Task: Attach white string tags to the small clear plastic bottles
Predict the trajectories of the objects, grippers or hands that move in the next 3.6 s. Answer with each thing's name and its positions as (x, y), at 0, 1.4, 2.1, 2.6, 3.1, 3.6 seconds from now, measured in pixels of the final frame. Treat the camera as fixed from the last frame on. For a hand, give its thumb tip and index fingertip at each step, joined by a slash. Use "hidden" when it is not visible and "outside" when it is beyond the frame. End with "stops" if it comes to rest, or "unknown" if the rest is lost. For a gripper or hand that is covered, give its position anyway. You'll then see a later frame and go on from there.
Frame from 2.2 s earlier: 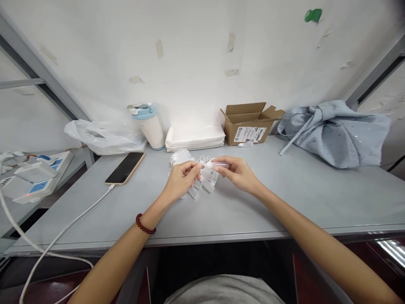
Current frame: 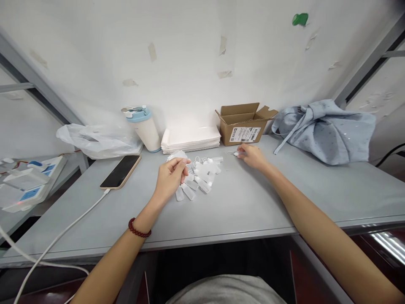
small clear plastic bottle with white cap: (239, 154) (212, 170) (212, 169) (211, 171) stops
left hand: (187, 160)/(191, 164) (199, 167)/(198, 180) (199, 167)/(197, 181) (201, 170)/(201, 180) stops
right hand: (239, 155)/(237, 152) (210, 173)/(209, 167) (211, 172)/(210, 167) (211, 174)/(210, 169) (209, 176)/(210, 172) (208, 176)/(208, 172)

